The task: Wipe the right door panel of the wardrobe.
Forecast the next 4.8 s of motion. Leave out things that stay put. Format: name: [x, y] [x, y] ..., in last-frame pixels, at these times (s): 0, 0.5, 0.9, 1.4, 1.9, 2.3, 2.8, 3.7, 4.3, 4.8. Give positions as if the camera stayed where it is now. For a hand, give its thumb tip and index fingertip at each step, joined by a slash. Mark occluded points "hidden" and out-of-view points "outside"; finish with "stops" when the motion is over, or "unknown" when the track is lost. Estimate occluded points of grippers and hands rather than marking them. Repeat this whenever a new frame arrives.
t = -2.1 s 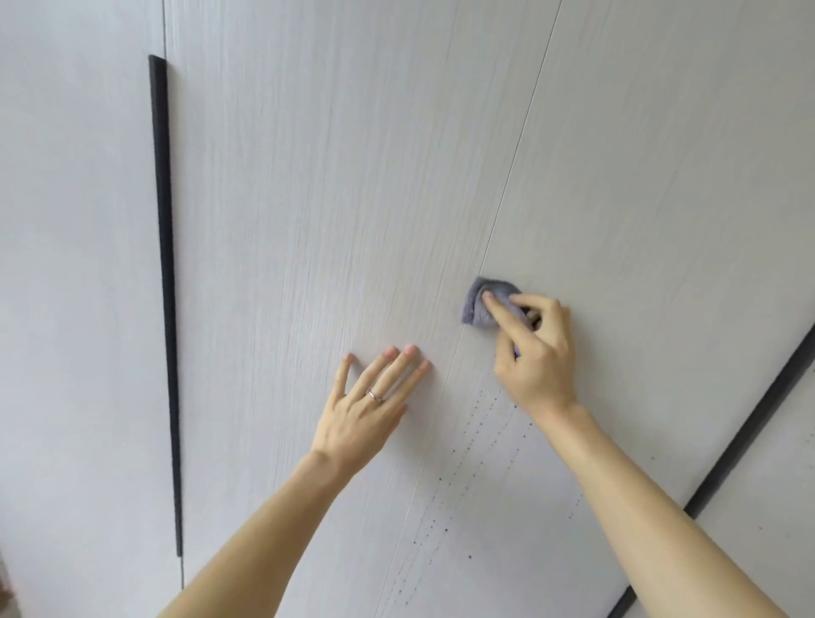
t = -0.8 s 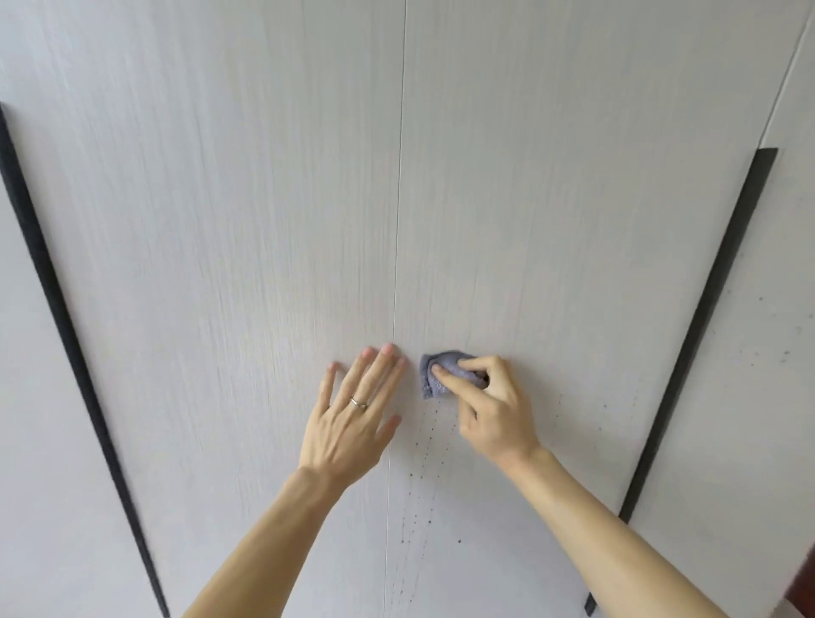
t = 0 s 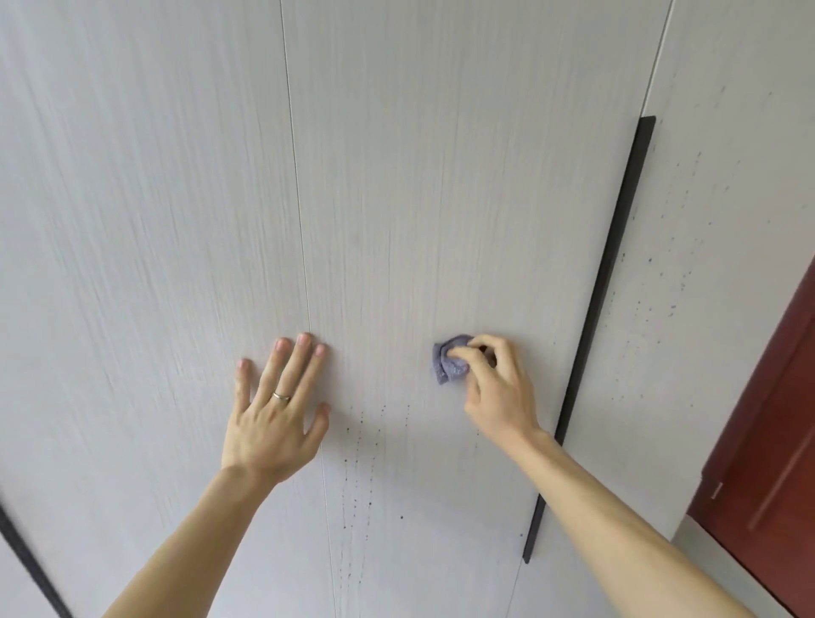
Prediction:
purple-gray cleaning cloth: [457, 358] [483, 397] [534, 339] [552, 285] [535, 403] [483, 384] [416, 355] [372, 343] [507, 409] [475, 429]
left hand: [320, 405]/[313, 344] [324, 403]/[314, 342] [325, 401]/[312, 344] [326, 401]/[313, 342] [327, 403]/[314, 344] [321, 405]/[315, 349] [317, 429]/[307, 371] [308, 433]/[302, 374] [331, 427]/[320, 375] [359, 421]/[324, 377]
right hand: [479, 373]/[454, 349] [505, 413]/[480, 390] [551, 363]/[530, 337] [575, 309]/[554, 282] [550, 426]/[530, 403] [507, 402]/[484, 384] [438, 367]/[416, 353] [400, 355]/[374, 341] [529, 415]/[509, 410] [496, 440]/[473, 430]

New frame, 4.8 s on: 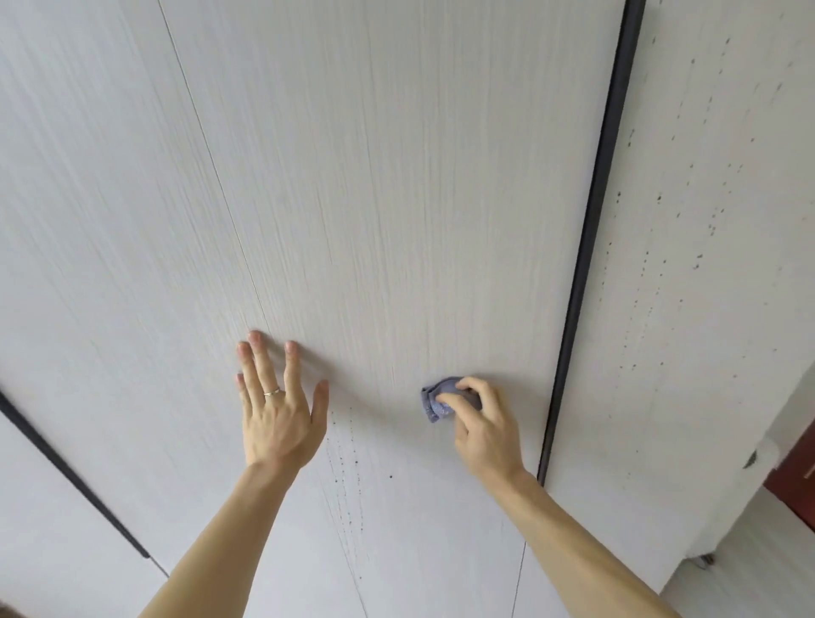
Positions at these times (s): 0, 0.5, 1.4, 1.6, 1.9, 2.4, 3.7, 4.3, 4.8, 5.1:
purple-gray cleaning cloth: [447, 398] [521, 363] [478, 435] [474, 383] [460, 436] [384, 408] [330, 411] [259, 362] [240, 418] [139, 303]
left hand: [322, 387]/[286, 344] [334, 396]/[282, 342] [334, 396]/[283, 343] [333, 394]/[281, 341] [330, 399]/[281, 342] [289, 425]/[277, 370] [230, 459]/[256, 388] [181, 490]/[186, 414] [167, 506]/[181, 421] [158, 516]/[171, 430]
right hand: [468, 409]/[447, 398] [540, 369]/[518, 363] [472, 452]/[473, 436] [486, 392]/[470, 382] [457, 452]/[455, 436] [407, 429]/[378, 407] [350, 430]/[318, 414] [272, 372]/[250, 361] [262, 429]/[225, 421] [173, 315]/[133, 297]

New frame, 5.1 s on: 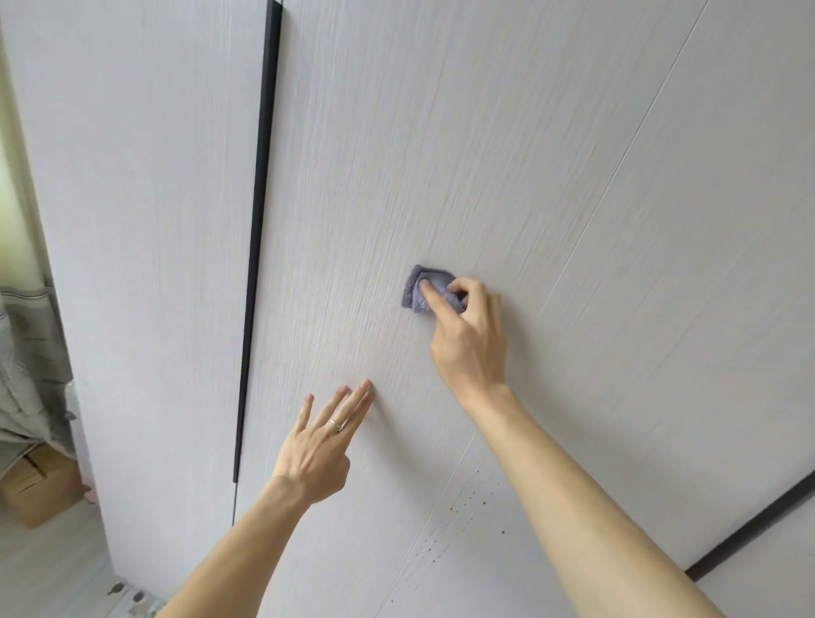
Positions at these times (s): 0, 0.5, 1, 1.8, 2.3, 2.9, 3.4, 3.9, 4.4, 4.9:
purple-gray cleaning cloth: [432, 291] [523, 420] [492, 477] [466, 515] [492, 497] [473, 541] [623, 554] [663, 540] [568, 617] outside
left hand: [320, 466]/[362, 396] [359, 470]/[400, 411] [434, 472]/[452, 432] [438, 470]/[446, 443] [433, 474]/[442, 451] [416, 499]/[418, 469] [419, 507]/[419, 475] [421, 512]/[421, 479] [413, 512]/[419, 488] [395, 557]/[395, 525]
right hand: [454, 314]/[430, 284] [544, 432]/[517, 411] [505, 480]/[485, 466] [476, 533]/[462, 507] [501, 510]/[490, 494] [487, 555]/[474, 532] [629, 571]/[620, 545] [669, 559]/[664, 528] outside/[567, 603] outside/[559, 615]

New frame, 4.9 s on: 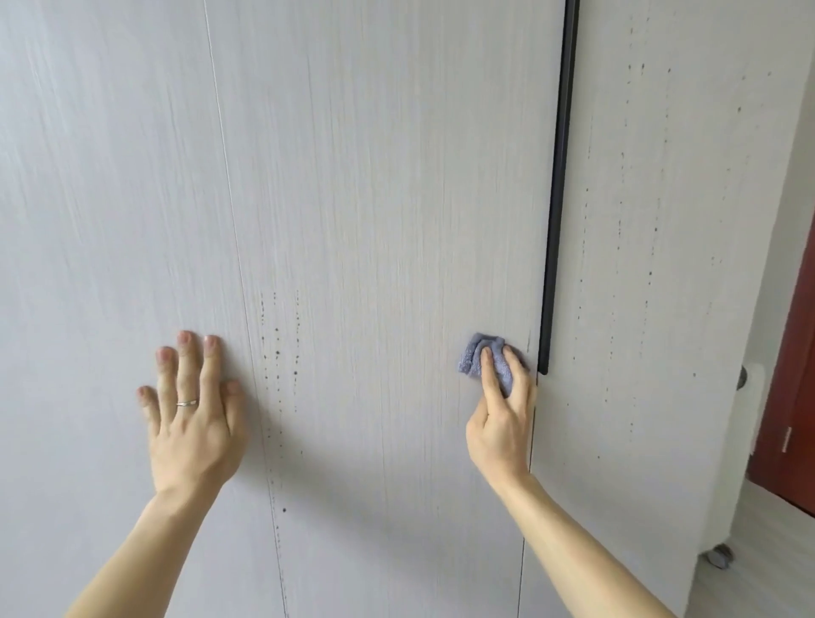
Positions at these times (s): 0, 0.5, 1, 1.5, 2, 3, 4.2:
purple-gray cleaning cloth: [490, 359] [491, 388] [467, 390] [509, 353] [469, 314] [343, 236] [286, 285]
left hand: [226, 390]/[204, 340] [230, 394]/[208, 346] [229, 411]/[207, 358] [226, 426]/[207, 377] [226, 428]/[207, 378] [227, 430]/[210, 381] [225, 433]/[206, 385]
right hand: [496, 389]/[486, 353] [495, 420]/[491, 381] [473, 430]/[462, 384] [506, 401]/[509, 353] [461, 349]/[463, 312] [365, 276]/[333, 228] [299, 307]/[269, 279]

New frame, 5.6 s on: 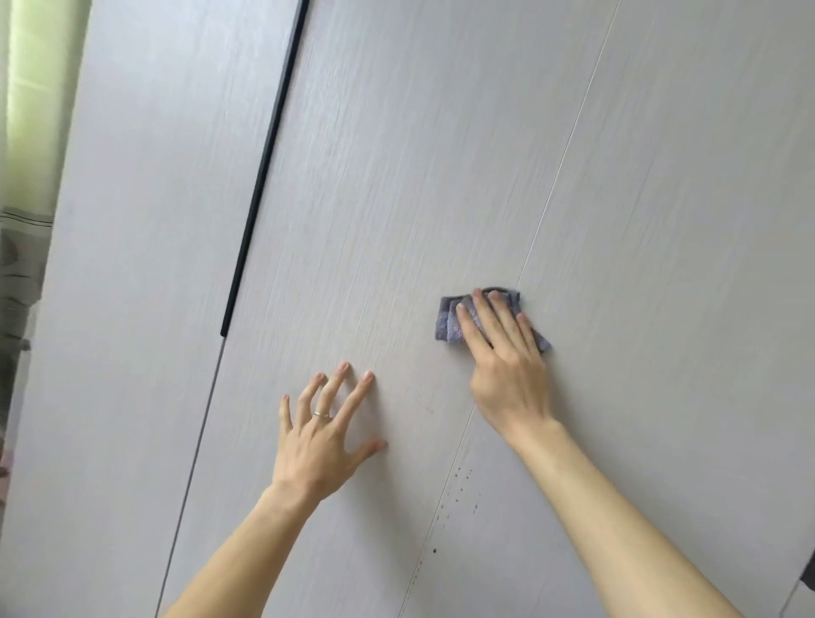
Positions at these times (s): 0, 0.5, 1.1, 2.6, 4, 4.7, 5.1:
purple-gray cleaning cloth: [484, 319] [447, 302] [569, 410] [380, 319] [494, 529] [604, 531] [547, 596]
left hand: [384, 442]/[363, 373] [380, 440]/[360, 374] [380, 442]/[359, 378] [318, 515]/[313, 435] [404, 521]/[409, 448] [401, 523]/[407, 449] [401, 530]/[409, 455]
right hand: [495, 350]/[469, 306] [452, 330]/[430, 293] [581, 445]/[559, 393] [379, 347]/[365, 311] [511, 548]/[480, 505] [626, 575]/[601, 511] outside/[535, 568]

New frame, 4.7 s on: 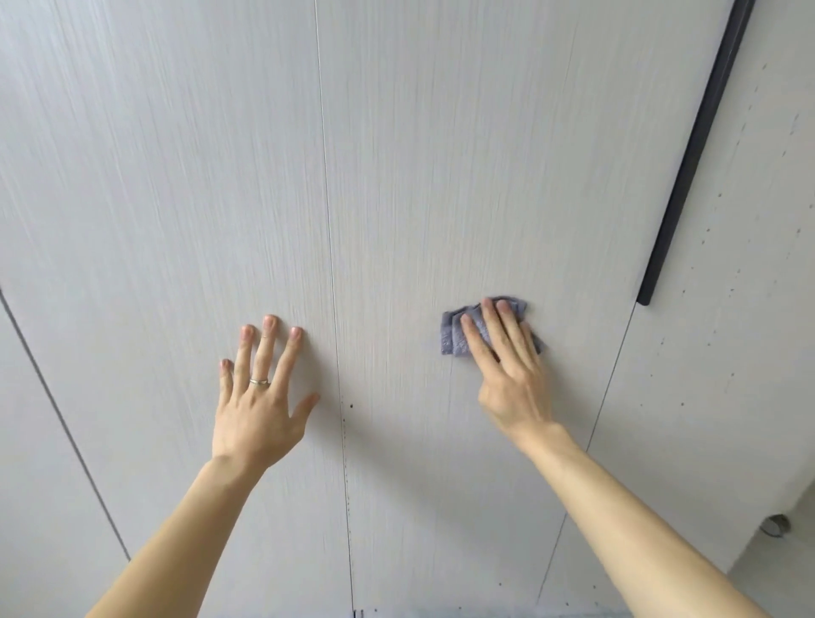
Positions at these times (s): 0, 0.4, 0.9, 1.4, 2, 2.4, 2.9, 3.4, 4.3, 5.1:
purple-gray cleaning cloth: [486, 327] [455, 397] [395, 396] [374, 403] [371, 453] [364, 426] [476, 435] [473, 472] [553, 382] [538, 430]
left hand: [312, 397]/[287, 330] [314, 402]/[290, 334] [315, 412]/[292, 353] [317, 467]/[297, 415] [319, 512]/[297, 466] [313, 513]/[296, 472] [339, 499]/[330, 455] [366, 488]/[363, 438] [433, 463]/[439, 417] [424, 470]/[432, 427]
right hand: [510, 355]/[480, 313] [473, 419]/[441, 381] [408, 408]/[376, 381] [381, 422]/[356, 389] [381, 465]/[357, 437] [376, 446]/[356, 413] [495, 449]/[469, 422] [486, 493]/[470, 459] [566, 413]/[559, 370] [546, 453]/[546, 418]

